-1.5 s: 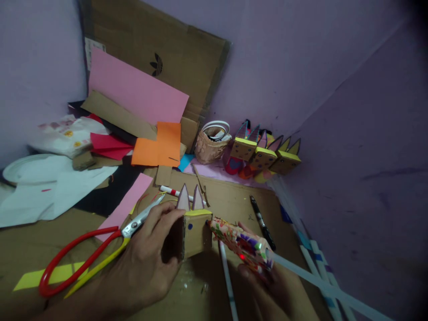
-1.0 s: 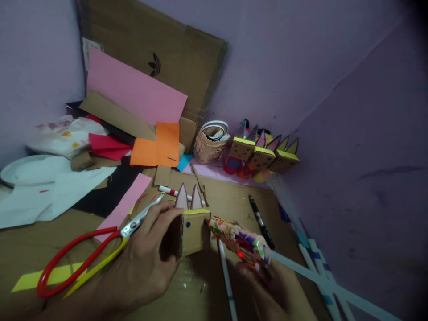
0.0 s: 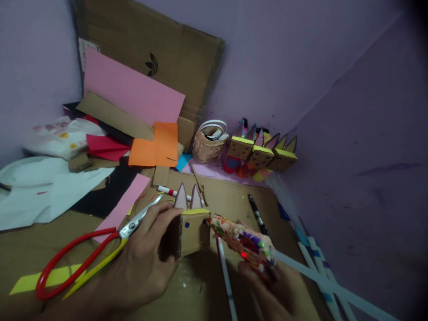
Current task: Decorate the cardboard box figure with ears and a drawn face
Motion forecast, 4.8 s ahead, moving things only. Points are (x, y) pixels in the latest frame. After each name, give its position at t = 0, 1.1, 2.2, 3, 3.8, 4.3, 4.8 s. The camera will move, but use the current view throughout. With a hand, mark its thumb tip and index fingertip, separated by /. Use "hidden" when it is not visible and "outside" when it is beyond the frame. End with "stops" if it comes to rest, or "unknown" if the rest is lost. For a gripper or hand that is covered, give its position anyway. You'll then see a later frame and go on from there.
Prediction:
floral patterned hot glue gun: (247, 244) (243, 244) (235, 215) stops
left hand: (166, 243)/(183, 213) (171, 241)/(183, 211) (176, 243)/(179, 208) stops
right hand: (240, 263)/(236, 236) (236, 259)/(223, 238) (220, 283)/(208, 244) (235, 263)/(213, 230) (230, 266)/(209, 236) (213, 252)/(204, 221) (210, 248)/(202, 221)

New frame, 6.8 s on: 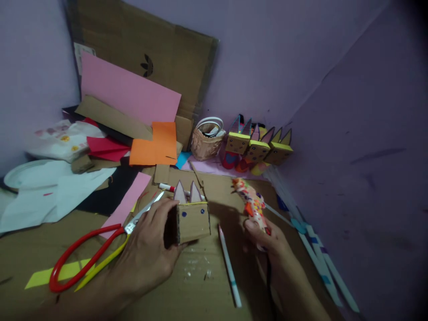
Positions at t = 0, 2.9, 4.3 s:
floral patterned hot glue gun: (253, 203) hidden (251, 218)
left hand: (176, 237)/(178, 204) (165, 247)/(184, 207) (177, 238)/(180, 203)

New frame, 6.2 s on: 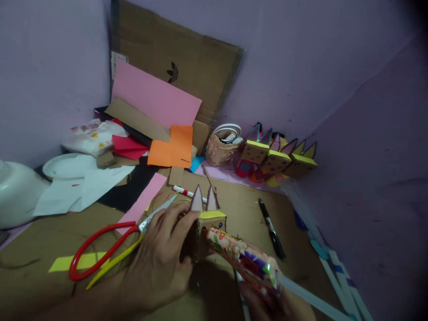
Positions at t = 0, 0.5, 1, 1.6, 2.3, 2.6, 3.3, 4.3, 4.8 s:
floral patterned hot glue gun: hidden hidden (246, 258) (246, 259) (246, 260) (248, 246) (253, 224) stops
left hand: (176, 251)/(198, 214) (177, 250)/(200, 213) (176, 250)/(200, 214) (177, 251)/(200, 214) (178, 251)/(200, 214) (186, 244)/(195, 210) (190, 245)/(194, 210) stops

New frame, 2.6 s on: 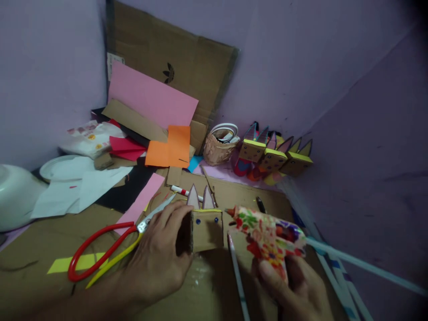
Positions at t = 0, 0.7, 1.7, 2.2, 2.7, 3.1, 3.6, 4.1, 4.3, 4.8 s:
floral patterned hot glue gun: (245, 243) (250, 222) stops
left hand: (184, 243)/(193, 209) (189, 244)/(192, 210) (187, 245)/(194, 210) (188, 245)/(193, 211) (184, 243)/(191, 209) (187, 244)/(191, 209) (187, 244)/(193, 209) (179, 248)/(195, 212) (178, 250)/(194, 213) (183, 246)/(193, 210)

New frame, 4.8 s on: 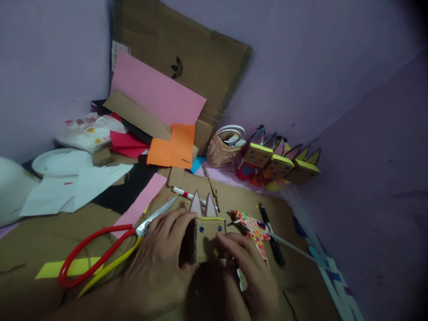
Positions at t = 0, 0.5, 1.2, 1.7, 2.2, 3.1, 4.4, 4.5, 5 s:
cardboard box figure with pink ears: (209, 238) (209, 237) (210, 237) (210, 238) (211, 239) (214, 245) (211, 242) stops
right hand: (231, 263)/(215, 239) (217, 263)/(202, 235) (223, 264)/(206, 236) (218, 261)/(202, 234) (224, 263)/(214, 241) (225, 264)/(224, 260) (242, 256)/(241, 232) (231, 268)/(224, 242) (216, 265)/(208, 254)

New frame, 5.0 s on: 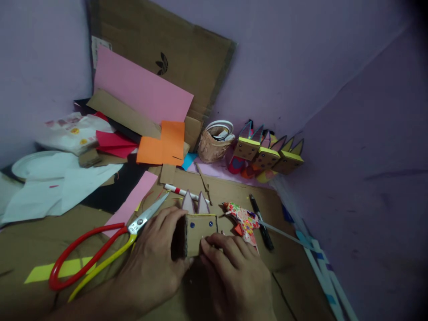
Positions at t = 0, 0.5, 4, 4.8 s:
left hand: (183, 247)/(188, 215) (185, 246)/(187, 213) (169, 251)/(188, 213) (169, 250)/(188, 212)
right hand: (207, 254)/(199, 245) (246, 232)/(247, 236) unknown

